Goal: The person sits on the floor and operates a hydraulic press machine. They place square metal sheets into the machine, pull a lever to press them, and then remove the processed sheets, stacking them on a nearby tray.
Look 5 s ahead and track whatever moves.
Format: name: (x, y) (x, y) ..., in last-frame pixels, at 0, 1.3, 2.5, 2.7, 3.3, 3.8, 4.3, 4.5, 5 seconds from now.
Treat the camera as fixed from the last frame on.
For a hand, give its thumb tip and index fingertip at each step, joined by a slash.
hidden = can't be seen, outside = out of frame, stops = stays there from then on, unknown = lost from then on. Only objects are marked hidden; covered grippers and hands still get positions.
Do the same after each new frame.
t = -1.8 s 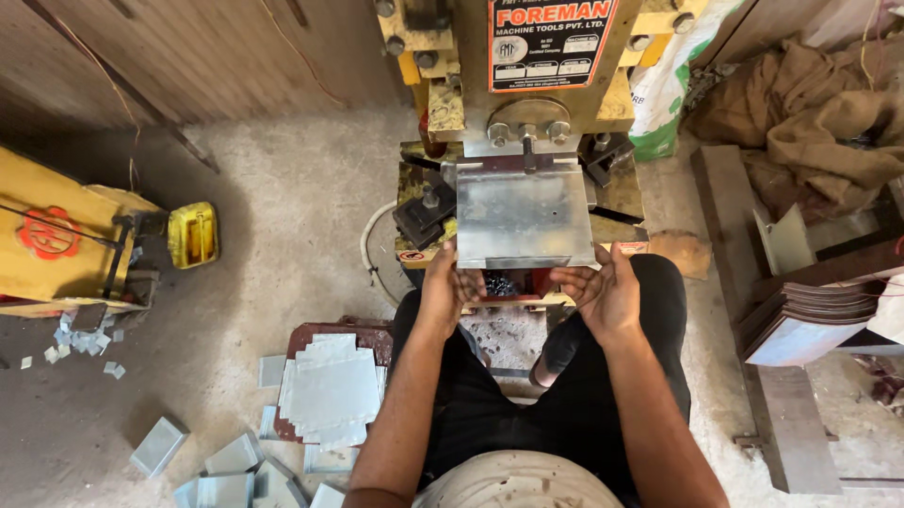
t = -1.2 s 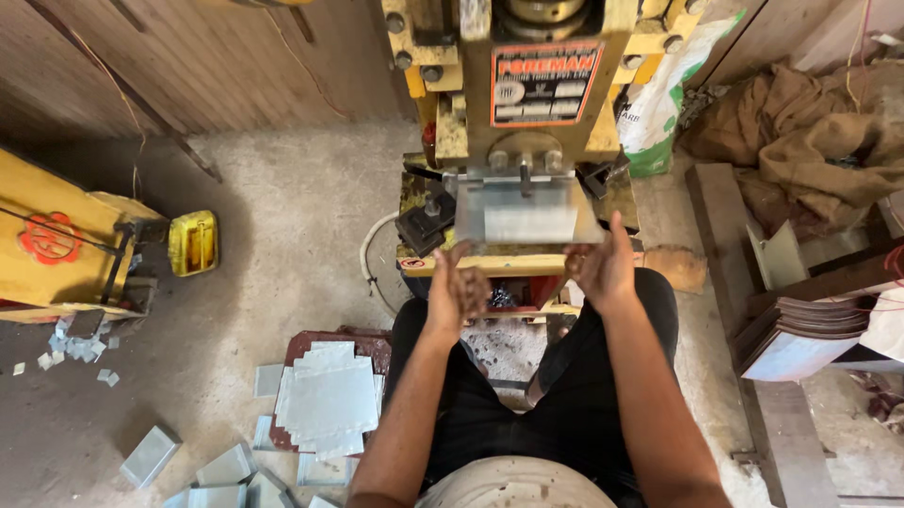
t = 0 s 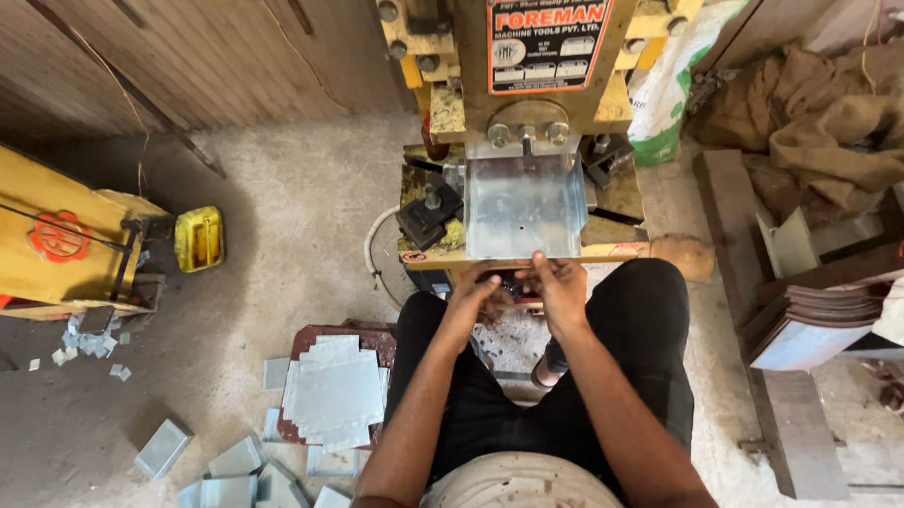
notched metal sheet folded into a box: (523, 209) (538, 213) (535, 194) (527, 237) (384, 317) (211, 446) (115, 503) stops
left hand: (496, 275)/(496, 264) (503, 262)/(468, 224) (485, 231)/(468, 199) (462, 252)/(469, 242) (373, 308)/(401, 307) (307, 438)/(324, 444) (325, 438)/(340, 446) (326, 426)/(321, 447) (305, 422)/(303, 425)
right hand: (538, 254)/(531, 258) (549, 253)/(592, 214) (577, 218)/(587, 195) (591, 239)/(590, 234) (520, 319)/(530, 286) (452, 365)/(442, 358) (468, 356)/(461, 354) stops

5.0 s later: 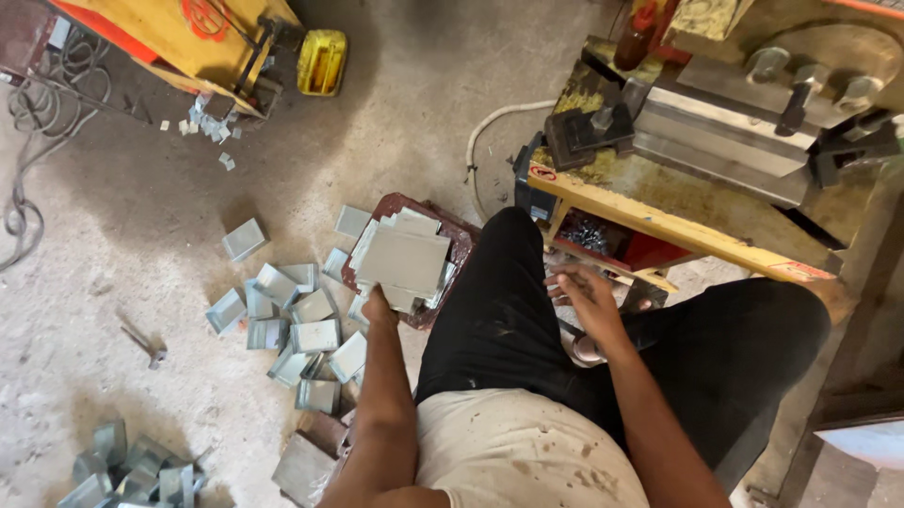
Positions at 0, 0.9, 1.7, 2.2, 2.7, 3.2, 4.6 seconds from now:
notched metal sheet folded into a box: (403, 261) (667, 200) (711, 182) (730, 151) (738, 173) (702, 179) (709, 157)
left hand: (373, 272)/(368, 273) (565, 223)/(582, 212) (611, 173)/(628, 172) (591, 163)/(637, 170) (635, 198)/(693, 199) (628, 191)/(624, 183) (618, 168)/(643, 176)
right hand: (561, 278)/(553, 273) (669, 273)/(686, 247) (799, 234)/(800, 206) (848, 216)/(789, 206) (721, 255)/(710, 242) (755, 257)/(763, 236) (798, 191)/(784, 176)

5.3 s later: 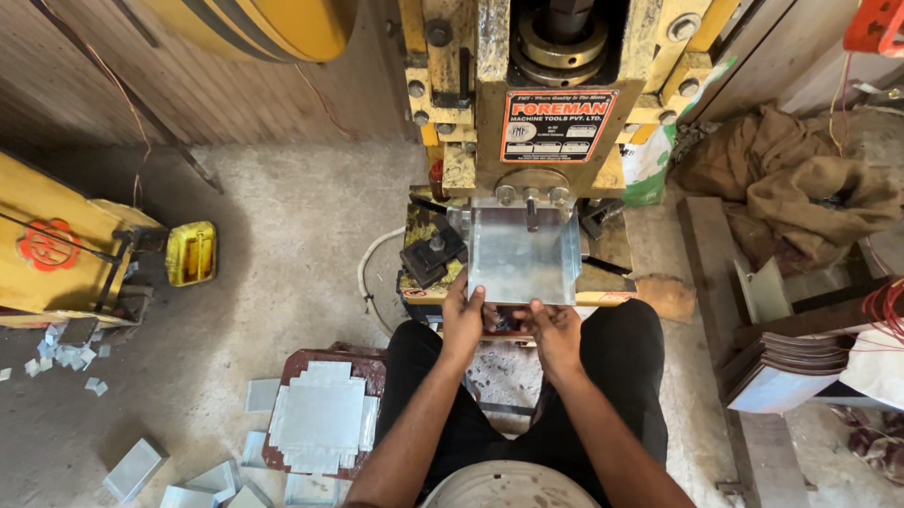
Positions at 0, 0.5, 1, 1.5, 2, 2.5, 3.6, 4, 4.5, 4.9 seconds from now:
notched metal sheet folded into a box: (523, 257) (528, 254) (537, 248) (540, 266) (533, 242) (535, 233) (327, 415) (256, 458) stops
notched metal sheet folded into a box: (321, 415) (321, 415) (321, 415) (321, 415) (321, 415) (321, 415) (321, 415) (321, 415) (323, 419) (327, 445)
left hand: (485, 287)/(475, 266) (516, 328)/(527, 341) (552, 282)/(562, 299) (477, 295)/(481, 274) (499, 278)/(475, 245) (494, 269)/(461, 250) (324, 444)/(340, 438) (326, 466)/(332, 469) (313, 439)/(309, 449) (316, 479)/(321, 493)
right hand: (536, 301)/(534, 296) (542, 300)/(542, 293) (600, 297)/(566, 300) (572, 299)/(599, 264) (557, 281)/(588, 245) (559, 274)/(596, 239) (441, 409)/(432, 385) (476, 379)/(469, 368) (502, 368)/(496, 361) (499, 371)/(493, 365)

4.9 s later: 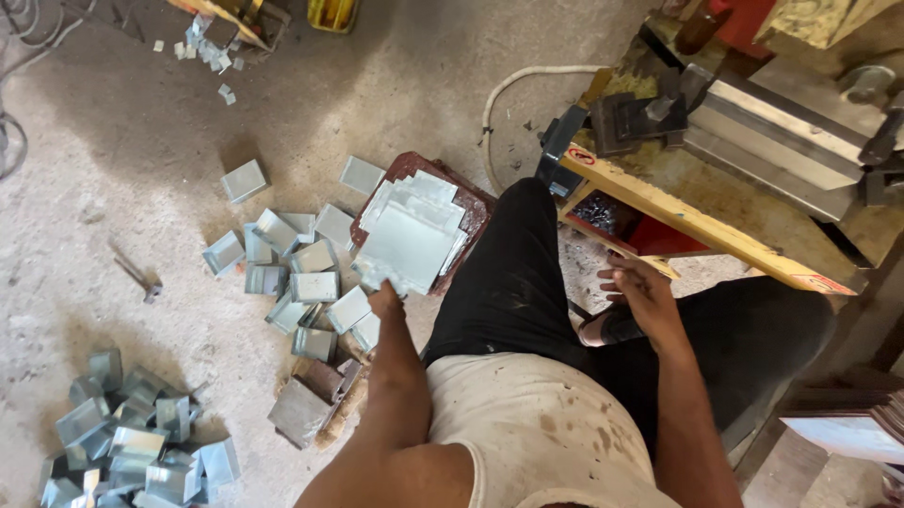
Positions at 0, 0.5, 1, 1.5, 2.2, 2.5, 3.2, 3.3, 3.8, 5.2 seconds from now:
notched metal sheet folded into a box: (404, 248) (440, 182) (695, 195) (717, 186) (731, 186) (735, 167) (721, 190) (725, 184) (732, 174) (732, 165)
left hand: (385, 271)/(383, 283) (422, 191)/(410, 193) (624, 225)/(620, 203) (644, 184)/(653, 170) (628, 144)/(660, 161) (640, 145)/(672, 162) (664, 194)/(659, 182) (656, 179)/(652, 180) (649, 180)/(660, 167) (658, 190)/(659, 158)
right hand: (618, 274)/(610, 264) (603, 276)/(595, 262) (737, 270)/(705, 247) (753, 251)/(792, 228) (849, 257)/(822, 217) (852, 216)/(828, 199) (807, 282)/(815, 267) (790, 269)/(806, 245) (789, 252)/(804, 222) (715, 228)/(696, 224)

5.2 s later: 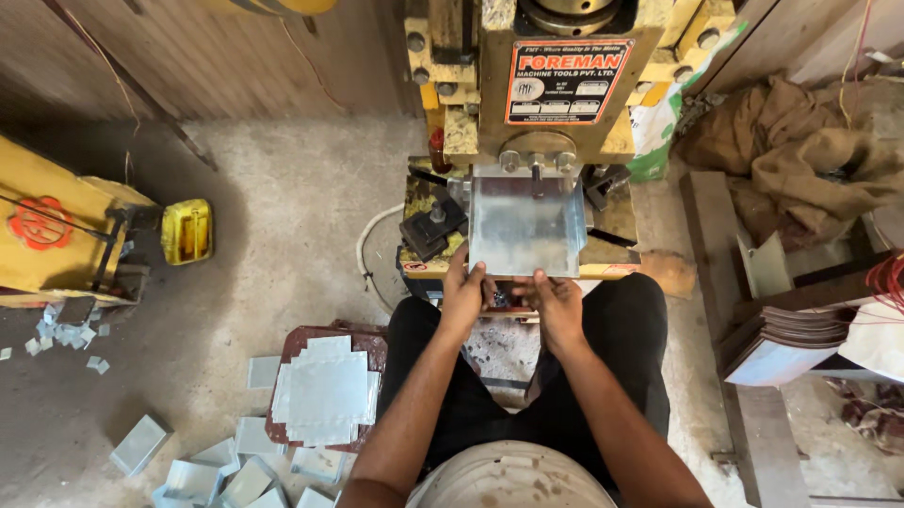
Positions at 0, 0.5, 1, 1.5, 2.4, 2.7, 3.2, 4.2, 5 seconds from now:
notched metal sheet folded into a box: (525, 223) (524, 225) (523, 210) (526, 241) (528, 214) (532, 208) (518, 272) (225, 480) hidden
notched metal sheet folded into a box: (325, 391) (325, 391) (325, 391) (325, 391) (325, 391) (325, 391) (325, 391) (325, 391) (335, 298)
left hand: (483, 266)/(473, 243) (510, 304)/(521, 296) (545, 236)/(552, 264) (461, 258)/(481, 243) (496, 244)/(464, 221) (496, 241)/(465, 209) (447, 285)/(460, 287) (326, 439)/(330, 441) (286, 342)/(288, 348)
right hand: (539, 272)/(528, 275) (540, 269)/(534, 272) (599, 258)/(558, 260) (596, 254)/(598, 224) (564, 246)/(591, 215) (567, 240)/(599, 202) (563, 292)/(576, 270) (475, 344)/(464, 330) (498, 337)/(495, 314)

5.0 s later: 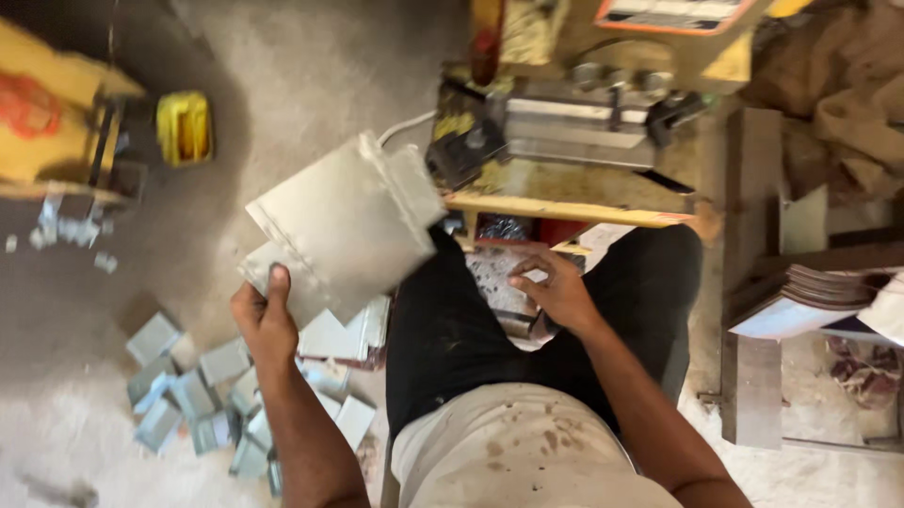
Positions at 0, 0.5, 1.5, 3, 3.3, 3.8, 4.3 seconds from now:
notched metal sheet folded into a box: (343, 226) (534, 178) (550, 177) (569, 178) (558, 164) (555, 158) (580, 142)
left hand: (289, 269)/(292, 275) (508, 234)/(513, 218) (481, 196)/(494, 191) (513, 206)/(510, 197) (495, 200)/(499, 198) (463, 181)/(492, 186) (502, 187)/(537, 185)
right hand: (518, 279)/(515, 254) (609, 240)/(575, 238) (625, 212)/(631, 186) (658, 217)/(657, 200) (628, 212)/(633, 182) (663, 184)/(633, 170) (647, 165)/(648, 154)

